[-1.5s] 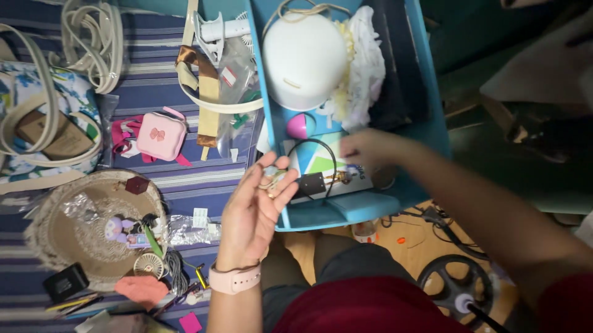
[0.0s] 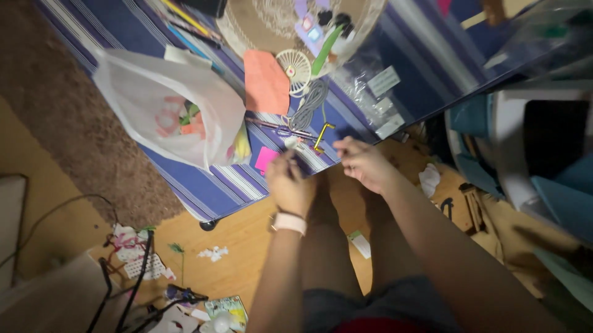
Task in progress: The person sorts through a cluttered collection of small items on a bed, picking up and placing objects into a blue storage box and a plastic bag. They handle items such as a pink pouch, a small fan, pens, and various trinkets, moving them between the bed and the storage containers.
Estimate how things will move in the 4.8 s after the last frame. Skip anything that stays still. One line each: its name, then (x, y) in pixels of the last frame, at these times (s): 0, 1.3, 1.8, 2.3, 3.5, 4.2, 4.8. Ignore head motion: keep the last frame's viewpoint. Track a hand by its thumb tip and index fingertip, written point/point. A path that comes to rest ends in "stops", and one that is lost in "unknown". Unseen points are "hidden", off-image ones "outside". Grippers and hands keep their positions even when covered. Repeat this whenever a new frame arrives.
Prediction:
small purple trinket: hidden (336, 131) (336, 142) hidden (321, 153) (320, 169) (319, 159)
small orange charm: hidden (306, 113) (306, 113) (306, 113) (293, 147) (295, 140) (294, 147)
thin white cord loop: hidden (298, 116) (298, 116) (298, 116) (298, 131) (291, 128) (271, 86)
left hand: (290, 160)/(291, 148) (312, 144)/(303, 139) (343, 154)/(332, 141) (292, 127)/(288, 120) (289, 150)/(285, 153) (289, 142)/(293, 145) (291, 151)/(290, 151)
right hand: (342, 158)/(336, 147) (332, 142)/(342, 134) (336, 129)/(331, 133) (304, 149)/(302, 124) (329, 140)/(315, 140) (307, 159)/(299, 136) (309, 146)/(309, 124)

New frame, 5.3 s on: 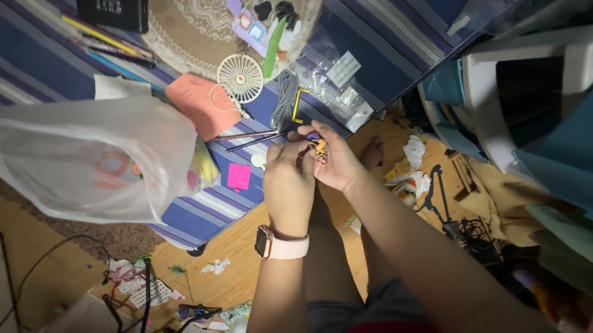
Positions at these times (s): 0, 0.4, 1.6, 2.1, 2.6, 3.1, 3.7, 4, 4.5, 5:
small orange charm: (321, 147) hidden (418, 116) hidden hidden hidden hidden hidden hidden hidden
left hand: (312, 155)/(305, 145) (312, 112)/(313, 115) (393, 90)/(401, 75) outside outside (421, 38)/outside unknown
right hand: (318, 125)/(305, 132) (338, 115)/(335, 123) (413, 80)/(416, 65) (417, 76)/(399, 68) (425, 50)/(411, 43) (495, 26)/(476, 6) unknown

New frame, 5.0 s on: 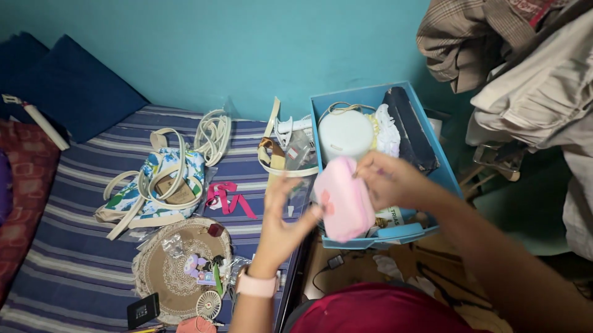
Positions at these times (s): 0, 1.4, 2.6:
pink square zip pouch with bow: (344, 199) (323, 245) (291, 237)
left hand: (318, 214)/(297, 183) (344, 252)/(314, 217) (312, 256)/(288, 219)
right hand: (363, 174)/(360, 178) (350, 237)/(329, 223) (294, 224)/(295, 214)

